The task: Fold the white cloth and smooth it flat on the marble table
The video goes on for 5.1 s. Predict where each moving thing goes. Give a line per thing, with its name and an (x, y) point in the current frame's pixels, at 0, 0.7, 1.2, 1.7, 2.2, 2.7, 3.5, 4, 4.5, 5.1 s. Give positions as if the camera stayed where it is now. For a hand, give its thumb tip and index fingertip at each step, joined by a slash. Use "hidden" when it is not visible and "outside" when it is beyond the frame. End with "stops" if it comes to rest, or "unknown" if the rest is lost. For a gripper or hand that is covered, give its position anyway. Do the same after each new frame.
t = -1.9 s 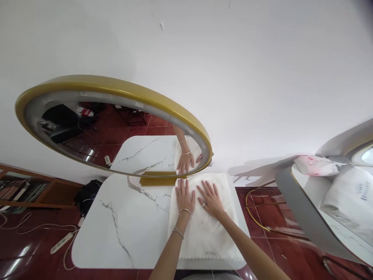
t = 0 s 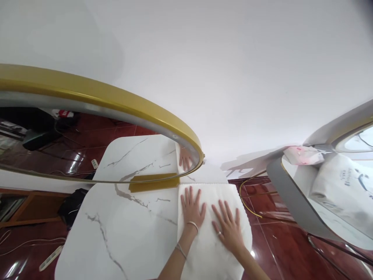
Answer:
white cloth: (211, 232) (213, 227) (213, 233) (173, 234) (118, 237) (141, 232) (114, 217) (100, 262) (153, 248) (196, 237)
left hand: (202, 203)/(200, 190) (211, 234)/(207, 216) (202, 213)/(198, 199) (162, 217)/(159, 204) (112, 220)/(110, 208) (137, 215)/(134, 201) (108, 190)/(105, 183) (78, 256)/(65, 249) (142, 231)/(139, 218) (175, 209)/(177, 207)
right hand: (215, 219)/(212, 205) (217, 216)/(216, 203) (218, 216)/(222, 200) (175, 207)/(180, 193) (125, 209)/(125, 196) (148, 208)/(155, 195) (114, 194)/(118, 182) (83, 257)/(85, 239) (149, 245)/(146, 228) (214, 217)/(212, 214)

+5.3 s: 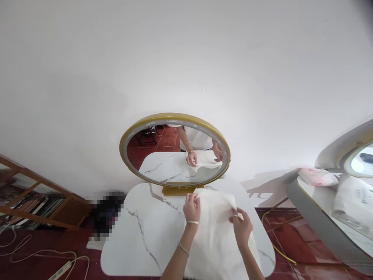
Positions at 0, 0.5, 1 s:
white cloth: (217, 232) (208, 156) (199, 147)
left hand: (196, 197)/(198, 196) (215, 145)/(224, 136) (200, 129)/(201, 120)
right hand: (233, 209)/(233, 209) (228, 156)/(230, 154) (220, 138)/(222, 134)

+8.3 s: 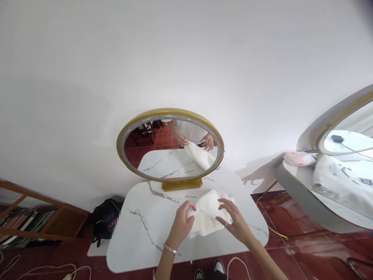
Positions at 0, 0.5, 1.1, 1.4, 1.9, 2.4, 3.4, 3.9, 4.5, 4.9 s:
white cloth: (207, 214) (178, 250) (169, 248) (183, 234) (220, 214) (233, 218) (220, 217) (216, 206) (220, 202) (231, 208)
left hand: (189, 219)/(194, 213) (173, 232)/(187, 225) (169, 219)/(182, 223) (169, 210)/(185, 208) (181, 197)/(177, 198) (178, 220)/(176, 217) (205, 201)/(204, 192) (206, 192)/(200, 182) (209, 179)/(207, 174) (226, 186)/(223, 176)
right hand: (216, 217)/(217, 212) (193, 231)/(184, 227) (198, 228)/(185, 221) (221, 213)/(217, 214) (251, 188)/(249, 190) (293, 209)/(289, 203) (229, 203)/(228, 195) (214, 195)/(214, 187) (216, 179)/(216, 172) (227, 182)/(227, 174)

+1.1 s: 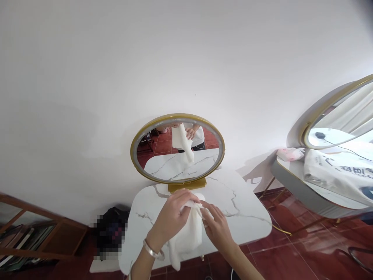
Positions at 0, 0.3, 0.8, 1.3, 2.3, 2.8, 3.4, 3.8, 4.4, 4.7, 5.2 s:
white cloth: (188, 232) (197, 222) (228, 203) (240, 200) (226, 212) (222, 204) (225, 199) (235, 203) (239, 218) (233, 198) (241, 220)
left hand: (186, 204)/(198, 206) (184, 199)/(197, 197) (192, 191)/(188, 193) (194, 205)/(192, 204) (211, 199)/(209, 191) (210, 191)/(204, 182) (213, 178)/(210, 174) (229, 183)/(226, 174) (229, 203)/(226, 190) (224, 185)/(222, 177) (237, 224)/(231, 211)
right hand: (209, 216)/(198, 211) (228, 203)/(225, 205) (252, 178)/(251, 181) (287, 187)/(284, 185) (234, 198)/(232, 192) (219, 194)/(218, 186) (219, 178)/(219, 172) (230, 180)/(229, 173) (243, 214)/(239, 201) (235, 190)/(232, 182) (245, 214)/(241, 202)

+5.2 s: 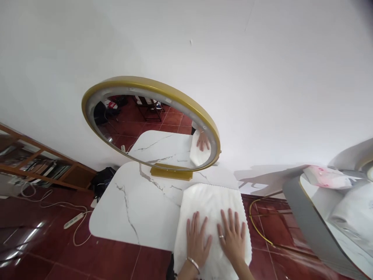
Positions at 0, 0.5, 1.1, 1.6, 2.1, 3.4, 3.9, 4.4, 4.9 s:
white cloth: (213, 229) (211, 227) (191, 219) (149, 210) (136, 193) (184, 225) (130, 218) (126, 215) (181, 223)
left hand: (208, 232)/(206, 216) (193, 195)/(197, 187) (184, 193)/(181, 181) (149, 185)/(148, 175) (137, 170)/(136, 162) (182, 216)/(181, 200) (121, 212)/(121, 202) (121, 203)/(121, 193) (175, 206)/(177, 195)
right hand: (220, 226)/(223, 211) (218, 206)/(222, 198) (197, 199)/(201, 188) (158, 188)/(161, 177) (144, 173)/(148, 165) (182, 227)/(185, 213) (126, 221)/(124, 208) (123, 214)/(124, 200) (189, 214)/(196, 203)

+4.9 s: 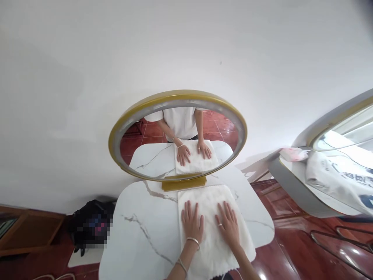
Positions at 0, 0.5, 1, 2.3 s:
white cloth: (212, 230) (227, 221) (233, 151) (186, 128)
left hand: (198, 215)/(196, 204) (200, 197)/(200, 195) (219, 142)/(224, 138) (114, 116)/(119, 119)
right hand: (216, 218)/(218, 204) (238, 195)/(235, 194) (255, 157)/(253, 155) (159, 108)/(154, 95)

